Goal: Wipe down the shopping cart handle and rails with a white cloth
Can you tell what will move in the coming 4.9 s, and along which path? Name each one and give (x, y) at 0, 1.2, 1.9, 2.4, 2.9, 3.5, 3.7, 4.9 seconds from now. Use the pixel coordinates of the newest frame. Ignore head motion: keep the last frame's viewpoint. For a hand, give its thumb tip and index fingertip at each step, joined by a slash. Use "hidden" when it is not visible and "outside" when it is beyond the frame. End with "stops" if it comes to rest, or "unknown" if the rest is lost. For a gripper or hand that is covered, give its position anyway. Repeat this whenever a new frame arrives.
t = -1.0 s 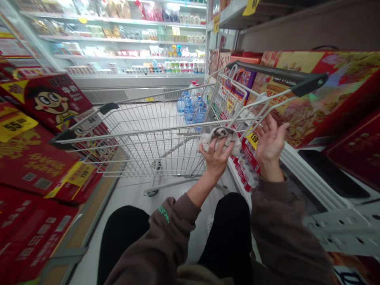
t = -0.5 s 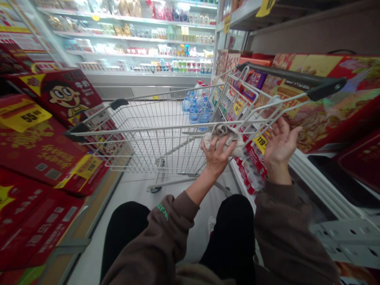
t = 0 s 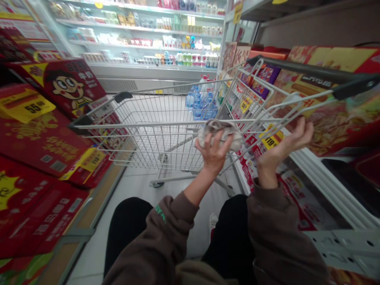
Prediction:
white cloth: (219, 135) (165, 139) (170, 139) (137, 142) (146, 141) (133, 143) (122, 139) (98, 143)
left hand: (222, 142)/(229, 135) (175, 142)/(179, 134) (174, 144)/(179, 137) (145, 146)/(149, 134) (147, 148)/(153, 138) (135, 149)/(142, 139) (124, 148)/(128, 136) (104, 153)/(99, 140)

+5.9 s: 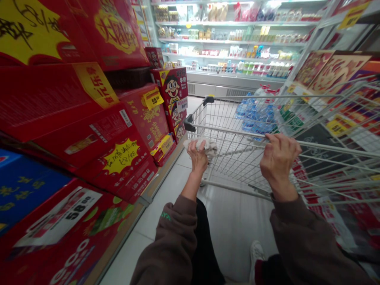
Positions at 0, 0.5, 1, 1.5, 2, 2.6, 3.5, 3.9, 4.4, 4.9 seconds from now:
white cloth: (200, 146) (194, 143) (190, 146) (188, 148) (187, 151) (186, 147) (187, 152) (189, 149) (195, 147) (197, 152)
left hand: (201, 151)/(203, 142) (194, 149)/(201, 140) (191, 150)/(197, 143) (189, 152)/(196, 146) (189, 156)/(196, 149) (189, 153)/(194, 149) (189, 158)/(196, 152) (187, 154)/(194, 146) (195, 154)/(202, 146) (202, 159)/(210, 154)
right hand: (266, 145)/(263, 134) (224, 139)/(223, 129) (223, 139)/(226, 133) (224, 143)/(227, 135) (226, 146)/(229, 137) (225, 147)/(228, 138) stops

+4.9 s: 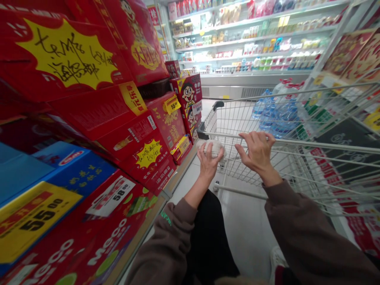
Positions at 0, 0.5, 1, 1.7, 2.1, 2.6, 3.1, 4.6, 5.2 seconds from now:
white cloth: (211, 149) (210, 161) (224, 168) (228, 181) (231, 178) (236, 185) (196, 206) (217, 192) (210, 187)
left hand: (215, 155)/(222, 151) (212, 162)/(200, 152) (224, 169)/(214, 160) (223, 176)/(221, 171) (229, 180)/(223, 173) (207, 182)/(207, 181) (186, 201)/(185, 198) (219, 196)/(214, 186) (216, 181)/(206, 175)
right hand: (236, 145)/(240, 136) (237, 152)/(239, 137) (233, 175)/(231, 166) (236, 201)/(236, 176) (242, 188)/(241, 182) (260, 179)/(266, 172) (208, 213)/(205, 196) (222, 198)/(221, 199) (227, 196)/(232, 172)

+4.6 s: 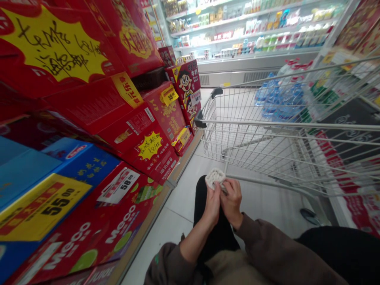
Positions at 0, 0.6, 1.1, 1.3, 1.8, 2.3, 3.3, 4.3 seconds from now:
white cloth: (216, 179) (209, 174) (197, 136) (202, 138) (210, 135) (214, 137) (217, 138) (208, 143)
left hand: (217, 182)/(213, 173) (214, 168)/(205, 164) (199, 137)/(195, 128) (204, 141)/(208, 134) (209, 142)/(209, 129) (214, 142)/(212, 131) (219, 139)/(224, 137) (211, 147)/(217, 145)
right hand: (220, 184)/(220, 185) (224, 181)/(227, 158) (234, 132)/(238, 123) (233, 133)/(238, 123) (233, 135)/(238, 124) (233, 136)/(238, 125) (237, 138)/(240, 127) (236, 139)/(239, 129)

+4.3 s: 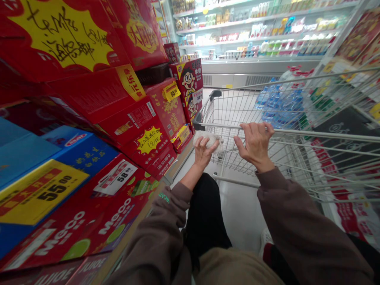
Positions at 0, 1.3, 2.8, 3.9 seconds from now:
white cloth: (207, 142) (219, 142) (263, 145) (272, 157)
left hand: (210, 146)/(216, 144) (218, 149)/(217, 135) (265, 151)/(277, 147) (275, 158)/(292, 151)
right hand: (235, 138)/(238, 128) (292, 138)/(295, 118) (291, 154)/(290, 136) (321, 155)/(320, 134)

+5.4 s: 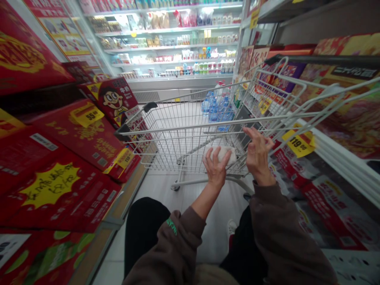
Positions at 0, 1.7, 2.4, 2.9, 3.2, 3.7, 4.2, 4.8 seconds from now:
white cloth: (220, 158) (274, 145) (247, 166) (244, 163) (254, 152) (253, 157) (245, 164) (238, 169)
left hand: (222, 158)/(230, 151) (280, 152)/(288, 145) (256, 171)/(259, 169) (247, 173)/(248, 173) (259, 164)/(265, 159) (257, 166)/(266, 162) (251, 171)/(257, 167) (246, 174)/(250, 171)
right hand: (252, 143)/(246, 129) (311, 155)/(303, 135) (302, 154)/(293, 141) (314, 160)/(300, 149) (289, 151)/(283, 140) (289, 154)/(282, 144) (291, 159)/(280, 145) (291, 160)/(281, 147)

